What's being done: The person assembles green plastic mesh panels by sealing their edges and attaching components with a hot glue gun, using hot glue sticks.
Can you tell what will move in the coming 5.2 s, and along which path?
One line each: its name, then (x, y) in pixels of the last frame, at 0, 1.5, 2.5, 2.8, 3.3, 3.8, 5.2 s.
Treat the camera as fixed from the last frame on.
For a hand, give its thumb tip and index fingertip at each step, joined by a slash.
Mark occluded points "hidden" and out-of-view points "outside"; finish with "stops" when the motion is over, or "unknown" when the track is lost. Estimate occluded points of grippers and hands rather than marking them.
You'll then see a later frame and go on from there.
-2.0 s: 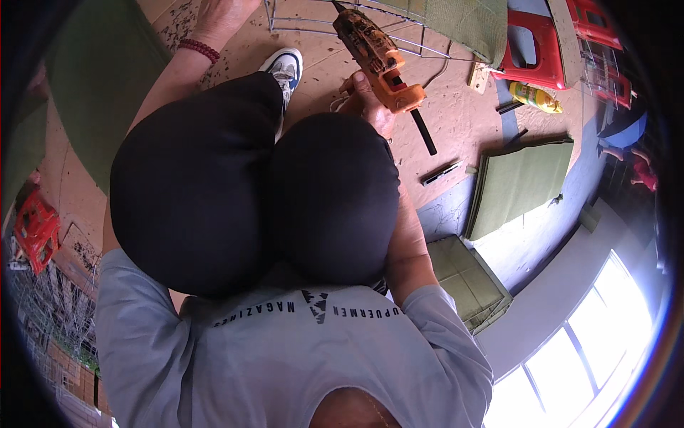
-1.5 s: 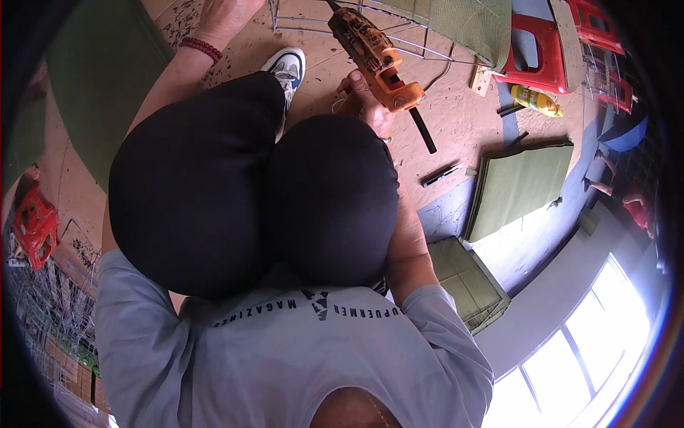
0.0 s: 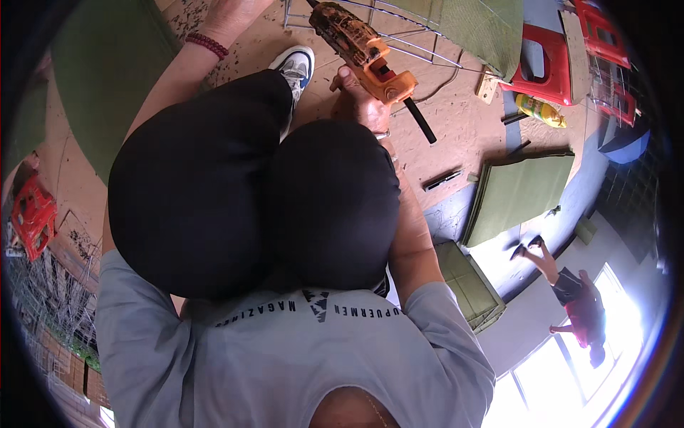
orange hot glue gun: (361, 58) (344, 50) (457, 144) (477, 101) (488, 98) stops
wire frame covered in green mesh: (449, 24) (443, 24) outside outside outside outside outside
left hand: outside outside outside outside outside outside (344, 18)/outside
right hand: (341, 71)/(342, 71) (324, 69)/(330, 66) (473, 148)/(462, 137) (496, 107)/(488, 95) (494, 102)/(487, 99) (417, 30)/(431, 9) (400, 24)/outside

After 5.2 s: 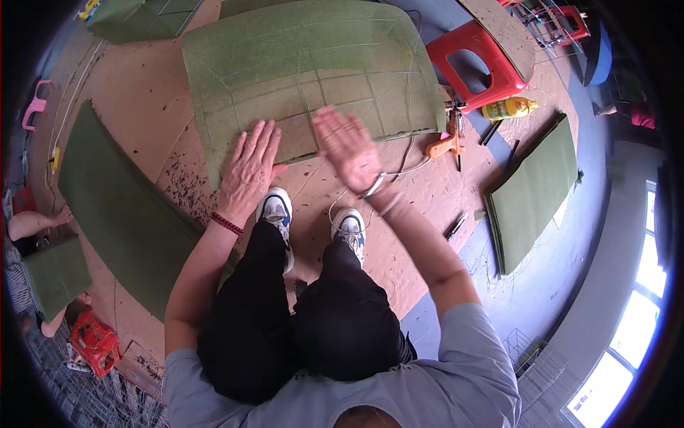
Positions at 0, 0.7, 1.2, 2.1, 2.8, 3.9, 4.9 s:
left hand: (279, 167)/(274, 128) (279, 167)/(276, 129) (300, 157)/(297, 112) (305, 156)/(299, 122) (268, 170)/(259, 130) (279, 161)/(271, 116) (280, 163)/(275, 122)
right hand: (320, 151)/(318, 119) (305, 162)/(296, 131) (311, 161)/(301, 126) (321, 154)/(305, 122) (325, 150)/(312, 125) (348, 145)/(339, 102) (298, 158)/(283, 129)

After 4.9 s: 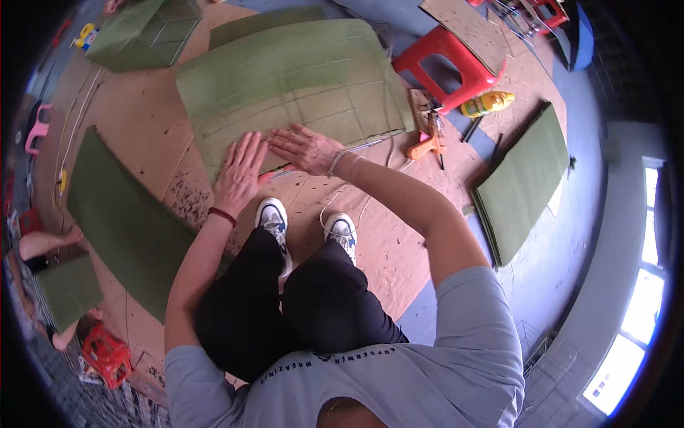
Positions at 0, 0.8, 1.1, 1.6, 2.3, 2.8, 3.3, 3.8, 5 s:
left hand: (271, 174)/(264, 140) (277, 172)/(271, 138) (277, 171)/(272, 138) (275, 173)/(265, 141) (262, 178)/(254, 145) (293, 169)/(282, 127) (302, 163)/(298, 129) (306, 163)/(298, 128) (280, 169)/(269, 135)
right hand: (287, 169)/(272, 145) (346, 150)/(334, 121) (344, 152)/(332, 120) (290, 169)/(274, 138) (332, 156)/(321, 118) (332, 153)/(322, 121) (346, 149)/(338, 112) (324, 161)/(312, 123) (287, 168)/(275, 140)

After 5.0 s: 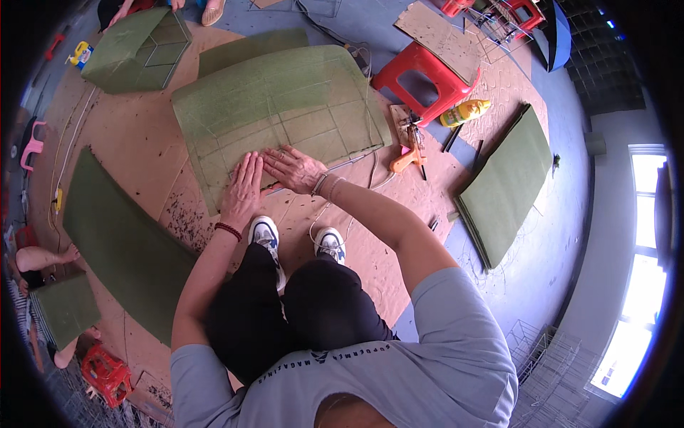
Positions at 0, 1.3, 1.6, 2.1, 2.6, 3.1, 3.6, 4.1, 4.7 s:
left hand: (269, 188)/(258, 156) (287, 184)/(273, 149) (279, 186)/(270, 152) (275, 185)/(270, 152) (276, 184)/(270, 151) (262, 198)/(247, 165) (250, 197)/(238, 167) (239, 194)/(237, 167) (291, 189)/(277, 147)
right hand: (276, 186)/(264, 161) (287, 183)/(275, 157) (286, 183)/(275, 157) (336, 163)/(331, 127) (340, 161)/(333, 130) (286, 182)/(273, 154) (286, 182)/(275, 156) (325, 168)/(319, 132) (323, 171)/(320, 132)

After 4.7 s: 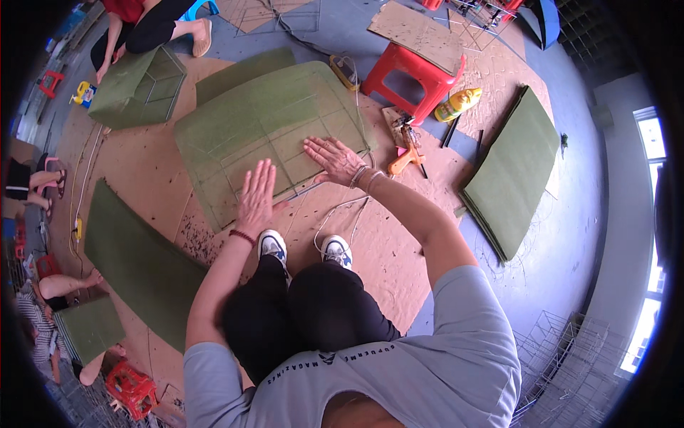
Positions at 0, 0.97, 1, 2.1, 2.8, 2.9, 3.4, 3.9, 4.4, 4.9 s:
left hand: (287, 202)/(269, 165) (259, 209)/(240, 180) (257, 211)/(240, 182) (256, 211)/(240, 182) (281, 199)/(266, 168) (281, 198)/(268, 169) (278, 200)/(267, 171) (261, 209)/(243, 181) (257, 214)/(240, 185) (267, 205)/(254, 178)
right hand: (316, 182)/(308, 146) (303, 191)/(289, 156) (297, 193)/(282, 159) (332, 164)/(336, 124) (288, 194)/(275, 162) (291, 193)/(277, 165) (329, 175)/(318, 140) (318, 188)/(306, 151) (279, 200)/(266, 172) (316, 180)/(305, 144)

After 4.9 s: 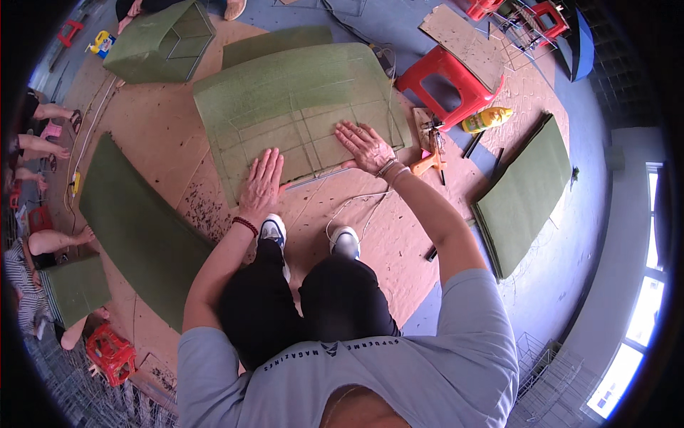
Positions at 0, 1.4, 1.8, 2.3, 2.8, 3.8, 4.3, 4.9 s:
wire frame covered in green mesh: (299, 116) (296, 124) (298, 120) (301, 134) (292, 105) (294, 123) (294, 123) (293, 115)
left hand: (287, 186)/(279, 156) (261, 196)/(252, 164) (223, 110)/(208, 108) (215, 102)/(213, 104) (201, 97)/(205, 91) (208, 93)/(201, 102) (209, 81)/(205, 85) (195, 79)/(192, 80)
right hand: (343, 169)/(338, 130) (365, 173)/(372, 134) (376, 89)/(391, 89) (370, 72)/(372, 78) (383, 58)/(384, 67) (369, 83)/(372, 85) (368, 65)/(370, 67) (385, 59)/(384, 62)

